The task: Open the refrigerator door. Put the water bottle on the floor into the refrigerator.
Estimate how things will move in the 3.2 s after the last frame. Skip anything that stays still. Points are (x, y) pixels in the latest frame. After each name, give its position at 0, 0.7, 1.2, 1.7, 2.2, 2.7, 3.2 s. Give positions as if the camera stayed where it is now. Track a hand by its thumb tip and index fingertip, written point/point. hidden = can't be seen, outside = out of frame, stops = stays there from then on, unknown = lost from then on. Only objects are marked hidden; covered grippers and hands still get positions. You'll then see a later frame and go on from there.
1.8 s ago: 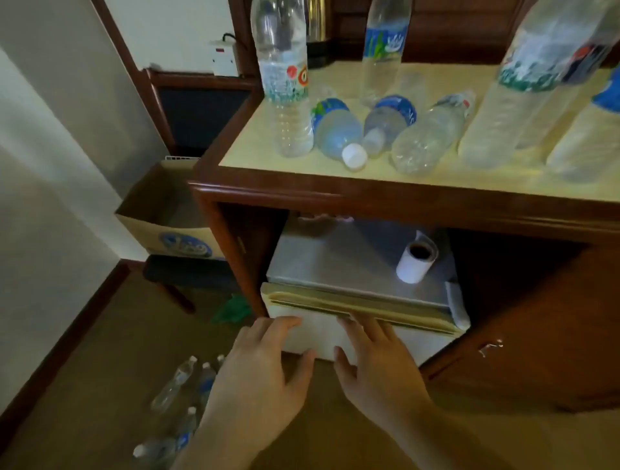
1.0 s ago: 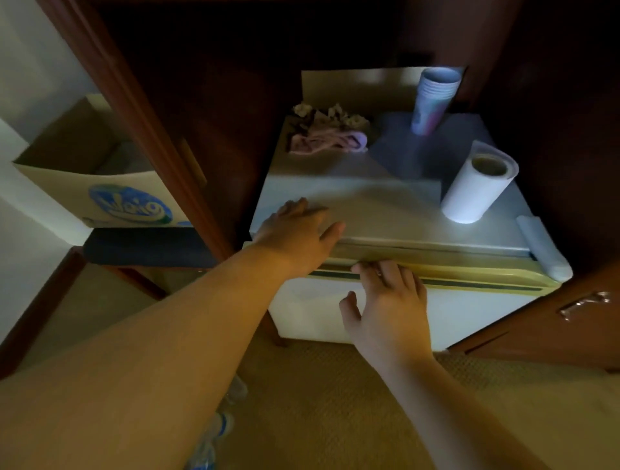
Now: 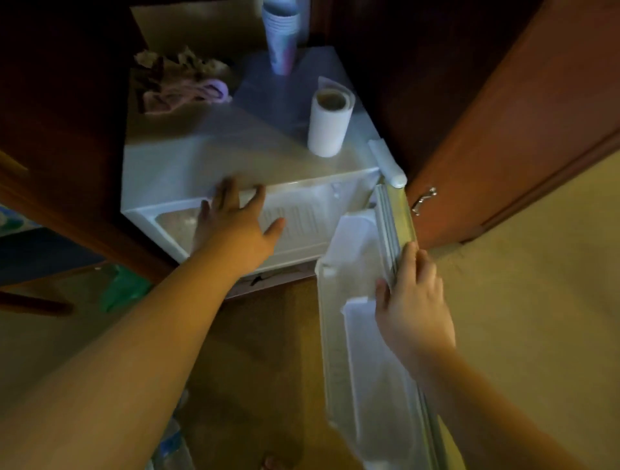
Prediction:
mini refrigerator door: (383, 329) (482, 297) (482, 289) (344, 260) stops
water bottle with blue-green label: hidden hidden hidden (164, 453) (164, 453) (164, 453) (166, 428)
left hand: (280, 216)/(259, 180) (280, 218)/(256, 178) (277, 226)/(255, 179) (192, 356)/(188, 348) outside (137, 456)/(135, 458) (172, 429)/(160, 428)
right hand: (381, 282)/(414, 246) (475, 258)/(484, 216) (476, 254)/(484, 211) (243, 370)/(224, 307) outside/(146, 442) (138, 433)/(118, 422) (154, 408)/(148, 400)

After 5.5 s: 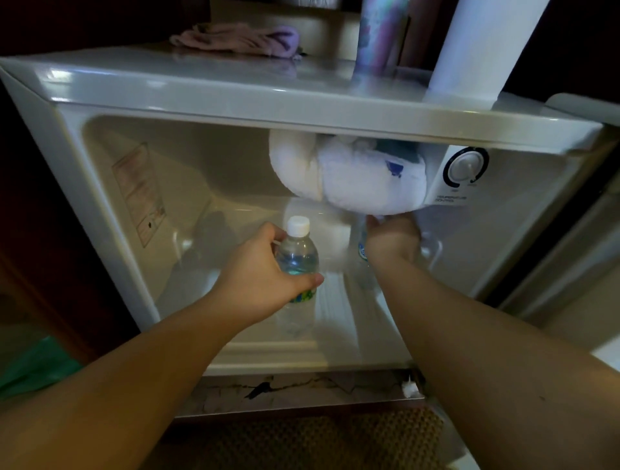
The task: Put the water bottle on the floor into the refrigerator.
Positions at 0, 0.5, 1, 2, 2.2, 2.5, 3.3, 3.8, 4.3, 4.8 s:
water bottle with blue-green label: (296, 271) (308, 274) (348, 252) (355, 248) stops
water bottle with blue label: (369, 252) (382, 245) (381, 251) stops
left hand: (324, 281)/(294, 242) (331, 283)/(302, 249) (362, 265)/(341, 240) (376, 253)/(340, 222) (359, 266)/(321, 226) (199, 340)/(212, 312) outside outside outside outside
right hand: (372, 210)/(382, 223) (387, 234)/(398, 233) (333, 348)/(341, 322) (315, 368)/(335, 326) (316, 364)/(336, 325) (219, 366)/(230, 337) outside outside outside outside

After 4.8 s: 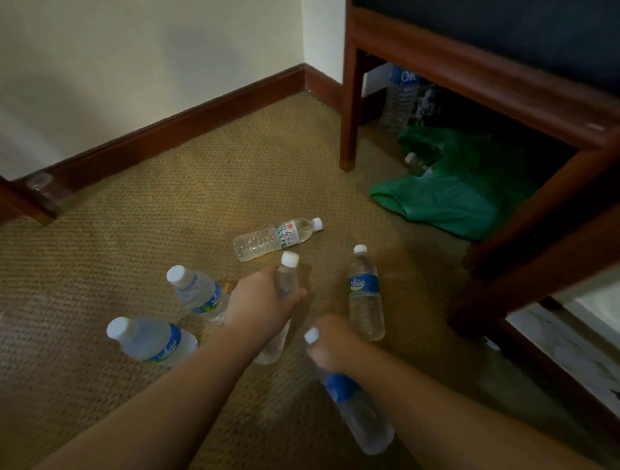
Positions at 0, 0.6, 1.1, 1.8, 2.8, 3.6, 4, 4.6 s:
water bottle with blue-green label: (278, 308) outside hidden outside outside outside hidden hidden
water bottle with blue label: (349, 394) hidden hidden outside hidden hidden hidden hidden
left hand: (307, 288)/(285, 276) outside outside outside outside outside outside (245, 211)/(232, 238)
right hand: (309, 344)/(313, 336) outside outside outside outside outside outside (368, 296)/(369, 278)

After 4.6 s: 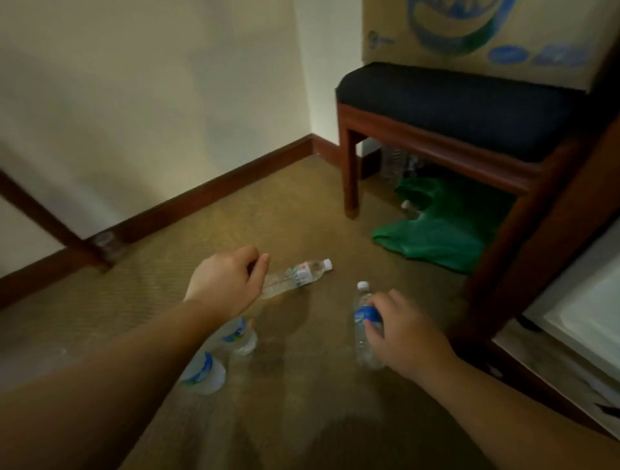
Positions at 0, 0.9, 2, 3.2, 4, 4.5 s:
water bottle with blue-green label: (237, 334) (244, 321) outside outside outside outside
water bottle with blue label: (367, 325) (376, 372) outside outside outside outside
left hand: (266, 253)/(257, 272) (253, 307)/(243, 305) outside outside outside outside
right hand: (364, 318)/(364, 303) (347, 352)/(380, 302) outside outside outside outside

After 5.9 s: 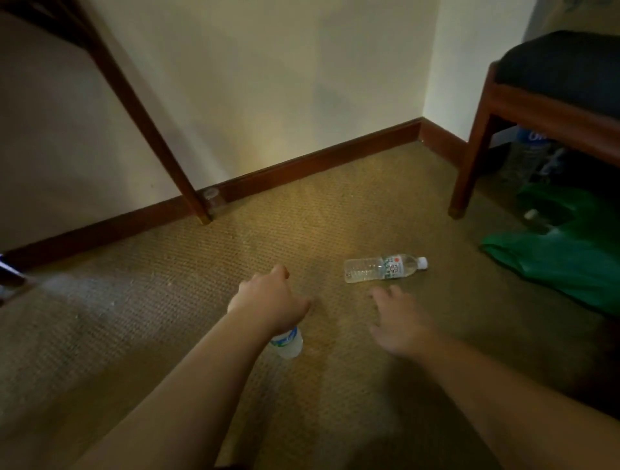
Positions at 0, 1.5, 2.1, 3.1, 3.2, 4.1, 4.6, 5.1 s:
water bottle with blue-green label: (286, 339) (429, 302) hidden hidden hidden hidden hidden hidden
water bottle with white patterned label: (384, 267) (493, 360) hidden hidden hidden hidden hidden hidden
left hand: (313, 298)/(285, 273) (426, 282)/(436, 262) unknown
right hand: (367, 323)/(364, 289) (494, 388)/(514, 346) unknown

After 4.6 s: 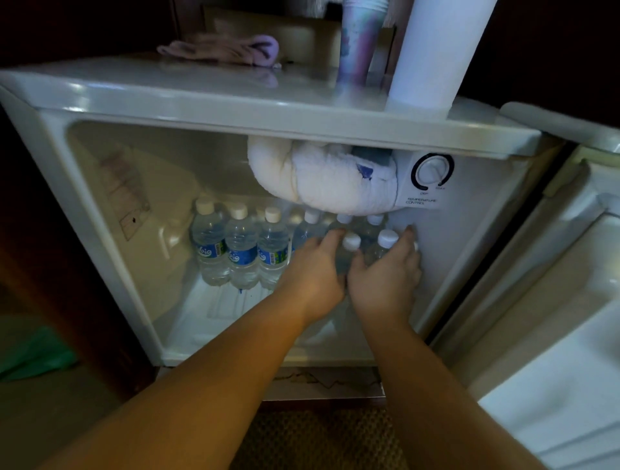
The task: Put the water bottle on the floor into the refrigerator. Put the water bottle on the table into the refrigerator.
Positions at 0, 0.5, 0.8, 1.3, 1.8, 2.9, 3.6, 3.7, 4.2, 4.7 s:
water bottle with white patterned label: (382, 257) (388, 246) stops
water bottle with white and red label: hidden hidden hidden hidden hidden hidden hidden hidden (208, 418) (222, 411)
water bottle with blue-green label: hidden hidden hidden hidden hidden hidden hidden hidden (307, 298) (301, 271)
left hand: (353, 265)/(345, 228) (266, 185)/(257, 132) unknown
right hand: (359, 248)/(408, 225) (321, 214)/(363, 180) unknown

